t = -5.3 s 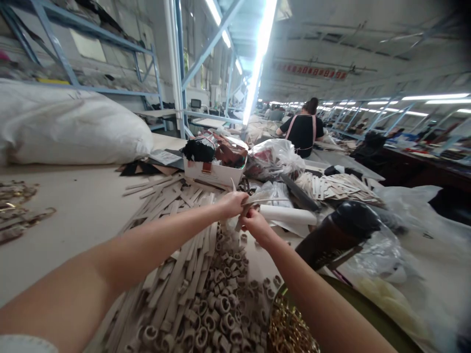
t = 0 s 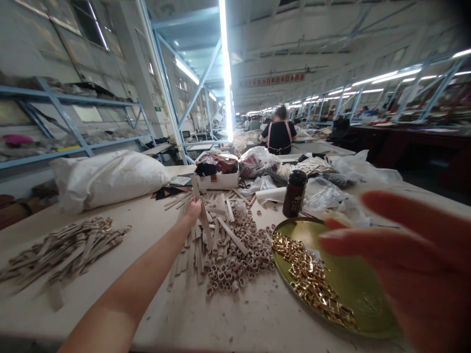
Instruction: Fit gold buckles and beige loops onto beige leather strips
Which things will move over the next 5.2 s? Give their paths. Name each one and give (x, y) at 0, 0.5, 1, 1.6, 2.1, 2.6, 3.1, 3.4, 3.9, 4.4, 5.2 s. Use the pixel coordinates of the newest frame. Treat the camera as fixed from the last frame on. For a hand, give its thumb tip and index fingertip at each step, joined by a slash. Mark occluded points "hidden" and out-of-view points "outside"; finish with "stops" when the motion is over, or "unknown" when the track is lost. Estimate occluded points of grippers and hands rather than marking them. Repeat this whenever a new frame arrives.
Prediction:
small clear plastic bag: (240, 209) (240, 209) (240, 209) (240, 209) (240, 209) (230, 213) (228, 209) (232, 200) (250, 201) (262, 207) (263, 207)
bunch of beige leather strips: (200, 209) (221, 206) hidden hidden hidden hidden hidden hidden hidden hidden hidden
pile of beige loops: (239, 257) (239, 257) (239, 257) (239, 257) (244, 256) (247, 254) (240, 250) (239, 245) stops
left hand: (205, 201)/(203, 200) (216, 202)/(214, 194) (237, 197)/(235, 202) (231, 197)/(232, 198) (243, 216)/(243, 212) (226, 219)/(227, 219) (226, 203)/(227, 206) (228, 187)/(228, 190) (246, 190)/(248, 190) (255, 220)/(260, 200) (261, 216)/(261, 203)

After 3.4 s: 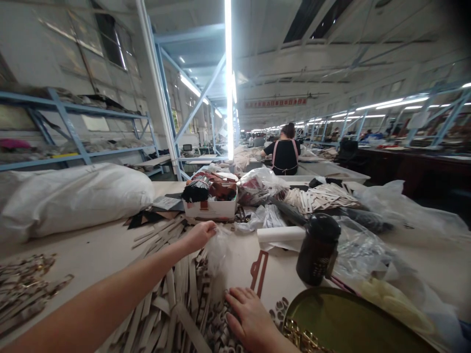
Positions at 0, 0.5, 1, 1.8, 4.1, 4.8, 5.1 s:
small clear plastic bag: (220, 253) (249, 259) (267, 270) (269, 268) (255, 213) stops
pile of beige loops: (228, 329) (231, 347) (231, 347) (231, 347) outside outside outside
left hand: (217, 230)/(218, 232) (244, 236)/(246, 233) (255, 289)/(265, 251) (266, 282)/(265, 256) (239, 352)/(236, 345) outside outside

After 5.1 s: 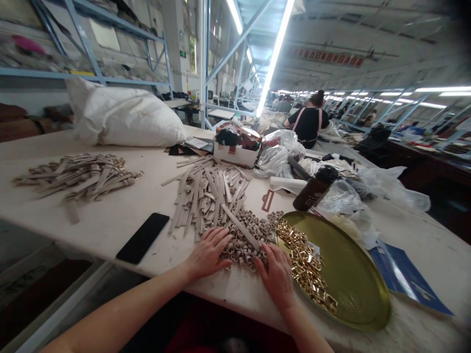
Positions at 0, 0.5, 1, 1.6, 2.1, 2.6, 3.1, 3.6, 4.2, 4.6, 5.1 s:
beige leather strip: (241, 227) (254, 245) (229, 283) (223, 304) (243, 281) (248, 281) (249, 290) (259, 281) (257, 284) stops
small beige loop: hidden hidden hidden (258, 258) (255, 271) (261, 275) (260, 285) hidden hidden hidden hidden
left hand: (234, 265)/(235, 238) (238, 250)/(245, 236) (228, 284)/(223, 290) (242, 281)/(241, 283) (247, 280)/(244, 293) (249, 283)/(246, 297) (250, 290)/(246, 305) (259, 283)/(259, 281) (260, 289)/(255, 299) stops
right hand: (256, 257)/(261, 243) (262, 253)/(260, 253) (268, 273)/(266, 272) (261, 257)/(259, 260) (258, 269)/(253, 262) (266, 276)/(257, 267) (260, 287)/(255, 286) (266, 284)/(261, 281) (298, 271)/(294, 269) (299, 274)/(296, 272) (298, 272)/(295, 274)

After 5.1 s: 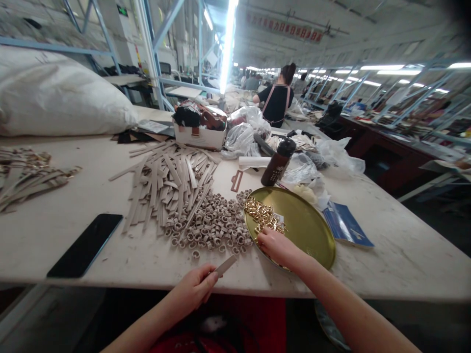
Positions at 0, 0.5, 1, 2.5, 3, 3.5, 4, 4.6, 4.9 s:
beige leather strip: (222, 269) (227, 257) (218, 256) (211, 258) (209, 270) (204, 248) (201, 240) (204, 257) (203, 259)
gold buckle: (260, 235) (246, 239) (231, 246) (215, 262) (208, 269) hidden hidden hidden (212, 250)
small beige loop: hidden hidden hidden hidden hidden (224, 221) (222, 215) (213, 247) (214, 251)
left hand: (221, 273)/(220, 283) (226, 262)/(226, 270) (217, 259)/(215, 270) (215, 258)/(211, 265) (214, 276)/(202, 281) (205, 250)/(200, 260) (204, 239)/(200, 250) (209, 256)/(203, 267) (213, 257)/(212, 258)
right hand: (262, 244)/(260, 247) (249, 239)/(248, 239) (233, 242)/(228, 237) (217, 257)/(217, 261) (212, 271)/(216, 277) (225, 220)/(225, 220) (221, 219)/(220, 217) (215, 246)/(214, 242) (216, 249)/(215, 246)

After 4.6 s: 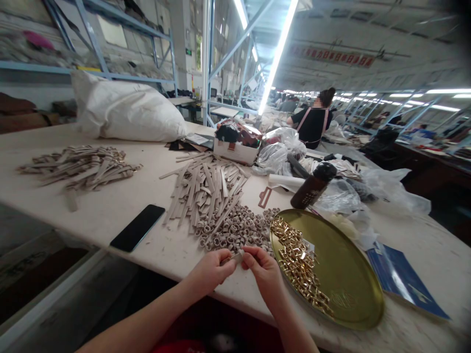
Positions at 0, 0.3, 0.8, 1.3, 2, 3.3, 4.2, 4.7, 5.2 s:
beige leather strip: (233, 261) (231, 263) (229, 263) (230, 271) (235, 280) (230, 289) (109, 210) stops
gold buckle: hidden (240, 257) (233, 261) (237, 268) (245, 272) (245, 286) (136, 195) stops
small beige loop: hidden hidden hidden hidden (240, 280) (232, 286) (129, 198) stops
left hand: (237, 262)/(230, 271) (241, 264)/(239, 265) (235, 262)/(228, 259) (234, 271)/(228, 272) (242, 281)/(234, 293) (231, 295)/(231, 291) (159, 195)/(159, 192) (174, 197)/(172, 193) (184, 201)/(188, 193)
right hand: (245, 253)/(243, 250) (245, 257)/(243, 254) (246, 258)/(241, 262) (240, 273)/(234, 268) (247, 268)/(246, 273) (234, 286)/(232, 288) unknown

